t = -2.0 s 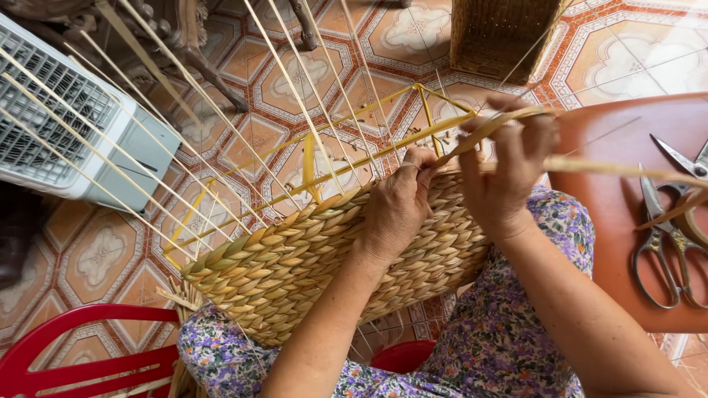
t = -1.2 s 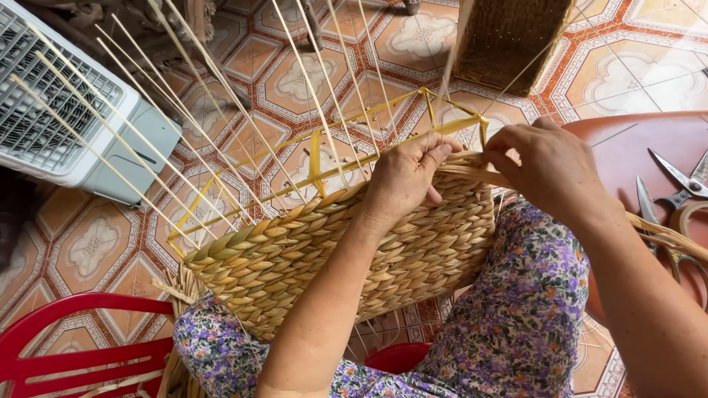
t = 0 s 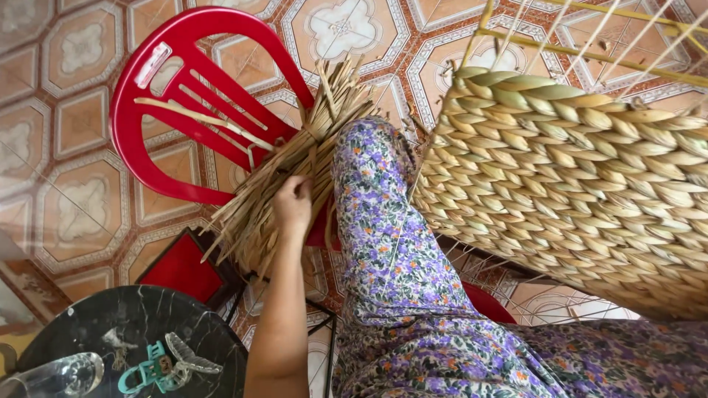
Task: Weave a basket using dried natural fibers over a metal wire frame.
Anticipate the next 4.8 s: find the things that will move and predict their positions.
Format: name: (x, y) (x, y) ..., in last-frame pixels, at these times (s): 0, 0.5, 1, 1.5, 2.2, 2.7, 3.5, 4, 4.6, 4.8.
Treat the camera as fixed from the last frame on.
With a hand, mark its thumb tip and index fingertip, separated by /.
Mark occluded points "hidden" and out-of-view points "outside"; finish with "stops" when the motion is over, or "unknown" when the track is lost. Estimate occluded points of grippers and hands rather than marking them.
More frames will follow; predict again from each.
woven basket on yellow wire frame: hidden hidden (590, 200) (641, 194) outside outside outside outside outside outside
dried fiber strand: hidden hidden (330, 90) outside outside outside outside outside outside outside
left hand: (307, 184)/(310, 181) (319, 170)/(314, 165) (315, 132)/(318, 127) (614, 261)/(614, 264) outside outside outside outside outside outside

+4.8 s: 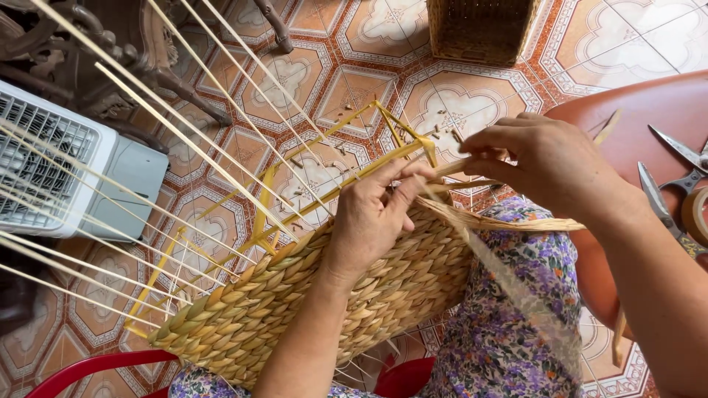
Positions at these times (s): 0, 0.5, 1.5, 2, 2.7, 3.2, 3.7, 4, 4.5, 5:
woven basket on yellow wire frame: (315, 282) (309, 287) (312, 286) (307, 286) stops
dried fiber strand: (470, 164) (517, 144) (421, 98) (400, 70) (389, 57) (526, 205) (440, 264) (409, 255) (409, 255) hidden
left hand: (424, 187)/(426, 163) (388, 213)/(380, 197) (443, 210)/(428, 201) (436, 185)/(423, 163) (429, 177)/(417, 177) (418, 176)/(412, 167) (411, 183)/(412, 175) (319, 208)/(316, 199) (317, 218)/(319, 208) (367, 221)/(372, 213)
right hand: (470, 168)/(467, 148) (471, 221)/(480, 174) (432, 185)/(424, 167) (459, 146)/(453, 137) (440, 150)/(428, 145) (435, 154)/(422, 156) (449, 147)/(443, 149) (504, 96)/(492, 97) (521, 74)/(505, 100) (548, 81)/(535, 95)

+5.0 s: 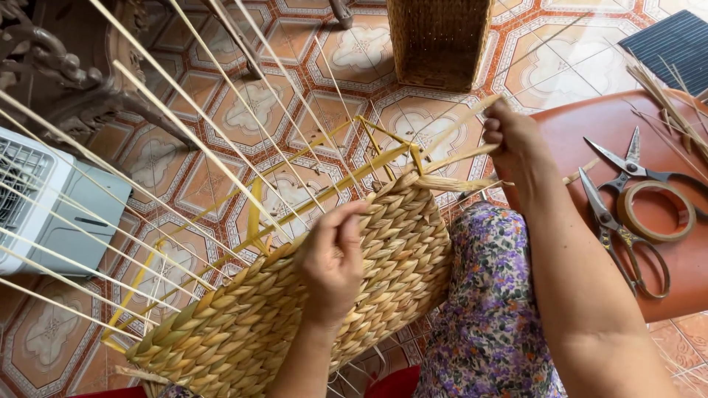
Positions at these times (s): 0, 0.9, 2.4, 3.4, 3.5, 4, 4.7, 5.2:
thin pale stick: hidden hidden (515, 281) (444, 262) (451, 252) (442, 231) (428, 223) (429, 245)
thin pale stick: hidden hidden hidden hidden hidden hidden (449, 223) (447, 251)
left hand: (351, 220)/(355, 212) (373, 226)/(376, 209) (479, 311)/(475, 277) (445, 289)/(467, 298) (448, 290)/(471, 299) (435, 287)/(464, 287) (433, 284)/(456, 269) (437, 296)/(458, 311)
right hand: (501, 99)/(491, 111) (585, 156)/(574, 151) (564, 201)/(554, 200) outside outside (667, 158)/(662, 151) (445, 310)/(445, 303) (472, 283)/(456, 263)

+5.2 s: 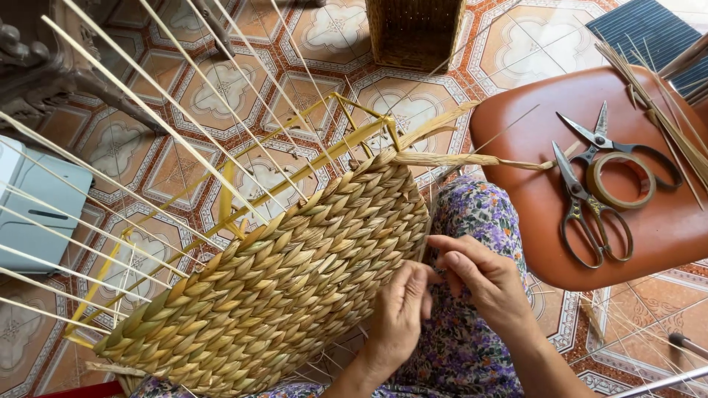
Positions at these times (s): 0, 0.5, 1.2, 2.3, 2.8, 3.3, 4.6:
thin pale stick: (409, 221) (549, 172) (520, 160) (442, 51) (370, 42) (366, 41) hidden
thin pale stick: (426, 227) (560, 165) (531, 155) (433, 56) (336, 39) (328, 36) hidden
left hand: (417, 269)/(438, 283) (412, 188)/(412, 175) (409, 169)/(427, 152) (399, 141)/(430, 130) (383, 123)/(387, 119) (387, 135)/(389, 128) (369, 142)/(367, 136)
right hand: (451, 255)/(435, 238) (676, 124)/(654, 141) (594, 127)/(570, 136) (427, 135)/(418, 136) (409, 174)/(404, 172) (413, 141)/(402, 116) (381, 133)/(372, 126)

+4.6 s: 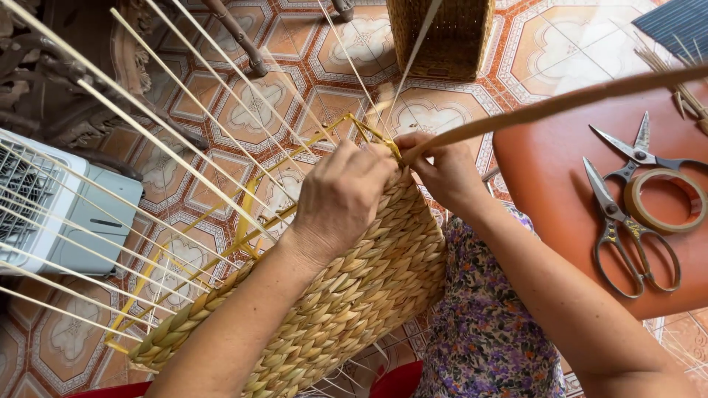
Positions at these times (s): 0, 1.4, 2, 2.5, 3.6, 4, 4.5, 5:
woven basket on yellow wire frame: (304, 282) (306, 286) (307, 296) (275, 286) (277, 289) (272, 289) stops
left hand: (389, 171)/(388, 165) (389, 186)/(370, 162) (397, 184)/(392, 169) (367, 322)/(369, 287) (379, 206)/(372, 177) (317, 222)/(313, 211) (302, 258)/(306, 241) (380, 214)/(361, 168)
right hand: (402, 155)/(394, 148) (402, 173)/(404, 153) (404, 178)/(402, 153) (426, 149)/(415, 122) (383, 167)/(370, 155) (379, 173)/(375, 164) (385, 153)/(392, 152) (474, 99)/(465, 100)

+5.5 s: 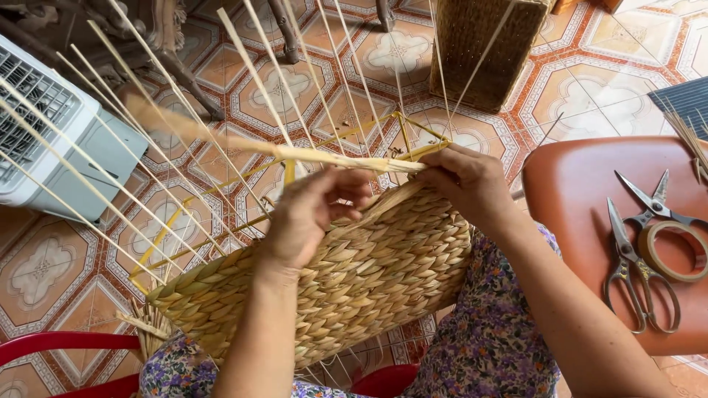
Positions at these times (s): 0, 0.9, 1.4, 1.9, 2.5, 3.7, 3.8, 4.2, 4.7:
left hand: (336, 175)/(364, 181) (370, 196)/(361, 193) (365, 209)/(356, 206) (409, 236)/(379, 209) (335, 176)/(362, 185) (332, 221)/(335, 216) (351, 226)/(343, 207) (364, 220)/(370, 204) (383, 181)/(394, 162)
right hand: (426, 174)/(425, 159) (434, 161)/(433, 160) (458, 173)/(450, 167) (506, 144)/(491, 142) (413, 185)/(409, 170) (412, 164)/(411, 168) (411, 162)/(410, 166) (438, 169)/(425, 172) (403, 175)/(397, 167)

